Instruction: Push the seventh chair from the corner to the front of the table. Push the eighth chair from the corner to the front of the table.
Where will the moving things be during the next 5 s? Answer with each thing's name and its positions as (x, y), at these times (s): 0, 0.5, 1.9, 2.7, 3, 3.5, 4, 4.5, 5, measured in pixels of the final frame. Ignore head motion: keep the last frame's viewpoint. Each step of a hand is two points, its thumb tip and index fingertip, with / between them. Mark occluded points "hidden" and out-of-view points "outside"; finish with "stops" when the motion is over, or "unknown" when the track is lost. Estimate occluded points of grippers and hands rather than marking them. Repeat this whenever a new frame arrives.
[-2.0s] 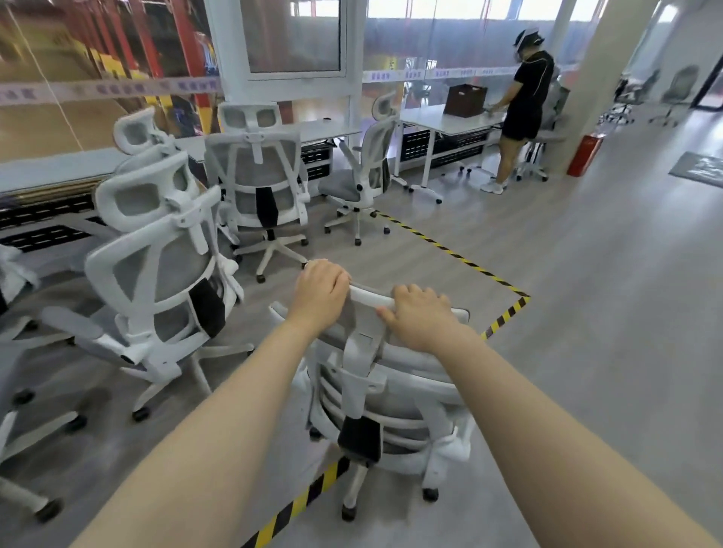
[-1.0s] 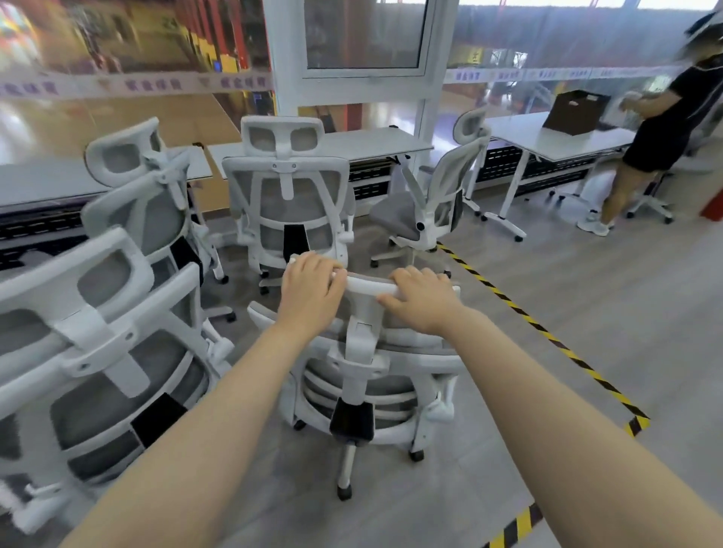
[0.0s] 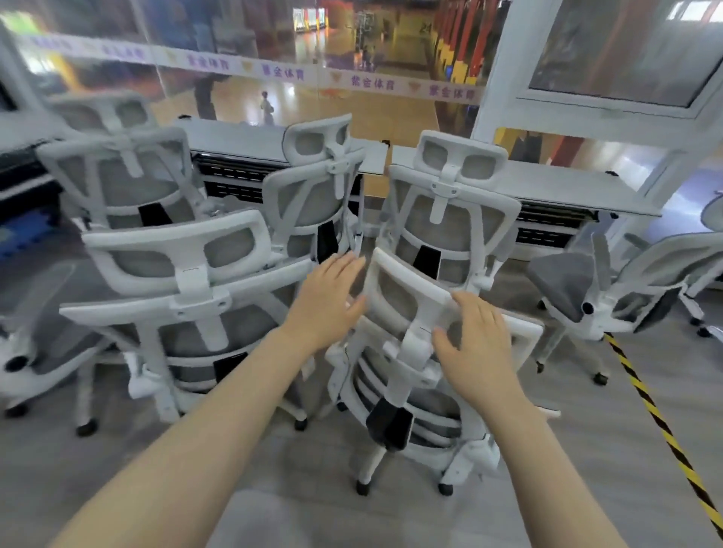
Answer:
left hand: (363, 291)/(360, 255) outside unknown
right hand: (437, 327)/(451, 294) (52, 474)/(55, 421) unknown

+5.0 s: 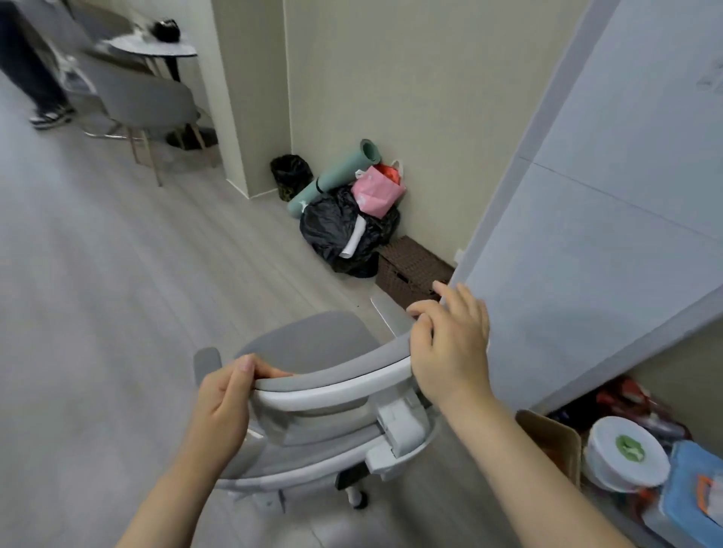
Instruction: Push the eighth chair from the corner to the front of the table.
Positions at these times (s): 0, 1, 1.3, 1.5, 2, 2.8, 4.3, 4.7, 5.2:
white office chair with grey mesh: (322, 418) outside outside outside outside outside outside outside outside
left hand: (252, 357)/(290, 375) outside outside outside outside outside unknown
right hand: (428, 317)/(408, 315) outside outside outside outside outside outside unknown

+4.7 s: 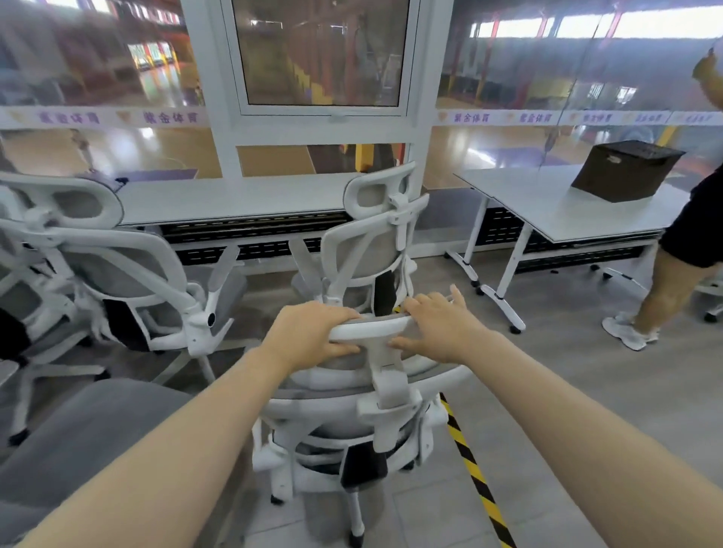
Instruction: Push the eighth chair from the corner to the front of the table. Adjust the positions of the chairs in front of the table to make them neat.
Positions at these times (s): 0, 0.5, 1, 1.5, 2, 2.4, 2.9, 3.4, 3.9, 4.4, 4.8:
white office chair with grey mesh: (356, 424) (366, 400) (400, 401) (407, 402) (401, 399) (413, 317) stops
left hand: (360, 343)/(362, 315) (383, 325)/(359, 314) (436, 326)/(407, 319) (449, 328)/(421, 319) (473, 318)/(466, 288) (580, 311)/(576, 293) (563, 281)/(557, 272) (498, 230)/(493, 226) (423, 207)/(407, 200) (409, 198)/(391, 200) (397, 200)/(379, 199)
right hand: (387, 339)/(404, 316) (420, 312)/(433, 302) (472, 312)/(481, 305) (486, 314)/(483, 303) (519, 319)/(512, 283) (602, 319)/(596, 295) (592, 289)/(585, 277) (523, 231)/(515, 224) (454, 200)/(444, 194) (422, 197)/(409, 196) (420, 206)/(400, 205)

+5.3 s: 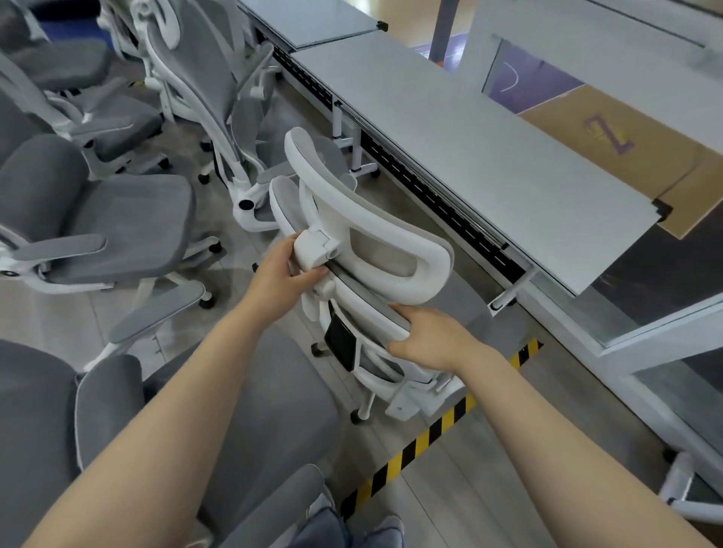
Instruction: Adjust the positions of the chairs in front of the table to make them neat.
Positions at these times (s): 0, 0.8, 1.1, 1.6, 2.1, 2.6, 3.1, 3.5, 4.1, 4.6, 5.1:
white office chair with grey mesh: (367, 305) (350, 302) (348, 302) (345, 302) (347, 303) (359, 294) stops
left hand: (324, 267)/(311, 234) (289, 249)/(276, 216) (281, 250)/(268, 220) (275, 251)/(263, 220) (277, 246)/(272, 225) (281, 371)/(269, 334) outside outside unknown
right hand: (390, 342)/(387, 298) (343, 325)/(348, 299) (333, 327)/(341, 306) (328, 326)/(338, 300) (333, 321)/(352, 306) (378, 377)/(376, 336) outside/(217, 523) outside outside outside outside

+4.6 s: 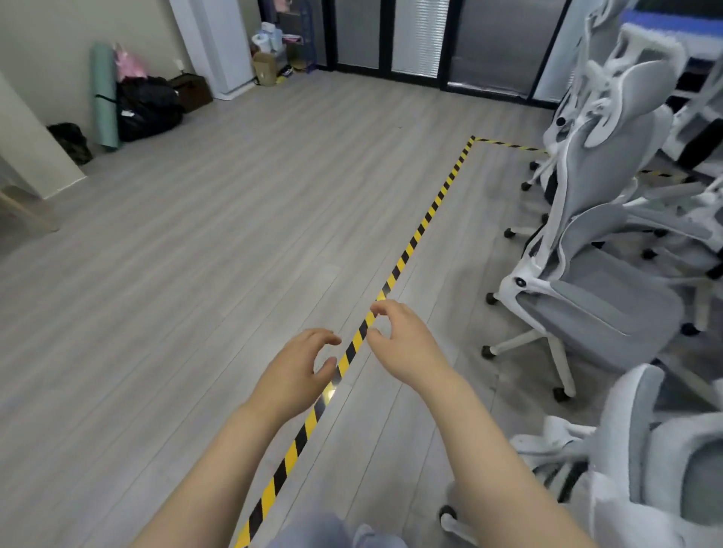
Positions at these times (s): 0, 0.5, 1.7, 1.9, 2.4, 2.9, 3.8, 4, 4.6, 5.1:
left hand: (335, 354)/(342, 337) (433, 232)/(442, 228) outside outside outside outside outside outside outside outside
right hand: (373, 324)/(370, 301) (484, 262)/(487, 255) outside outside outside outside outside outside outside outside

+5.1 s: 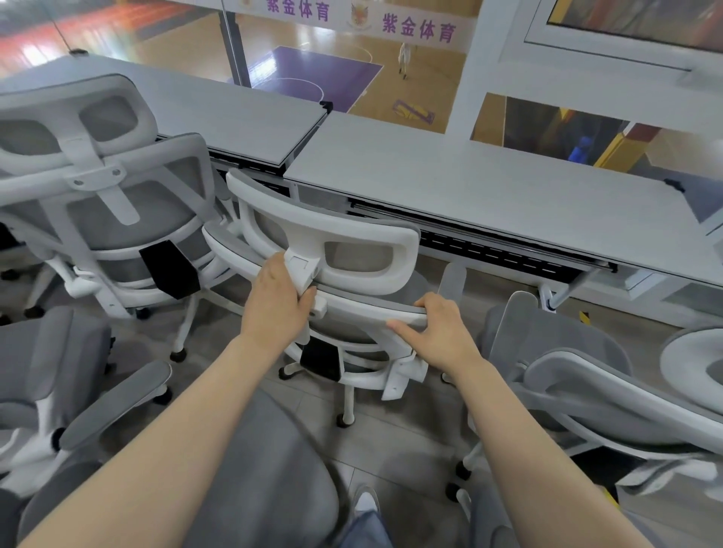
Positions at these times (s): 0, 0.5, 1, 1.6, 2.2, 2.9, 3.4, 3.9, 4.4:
white office chair with grey mesh: (237, 480) (237, 480) (237, 480) (237, 480) (237, 480) outside outside outside outside
left hand: (311, 288)/(284, 259) (310, 296)/(282, 256) (298, 440)/(293, 398) outside unknown
right hand: (390, 321)/(413, 313) (402, 322)/(417, 300) (375, 494)/(389, 438) outside outside outside outside outside outside

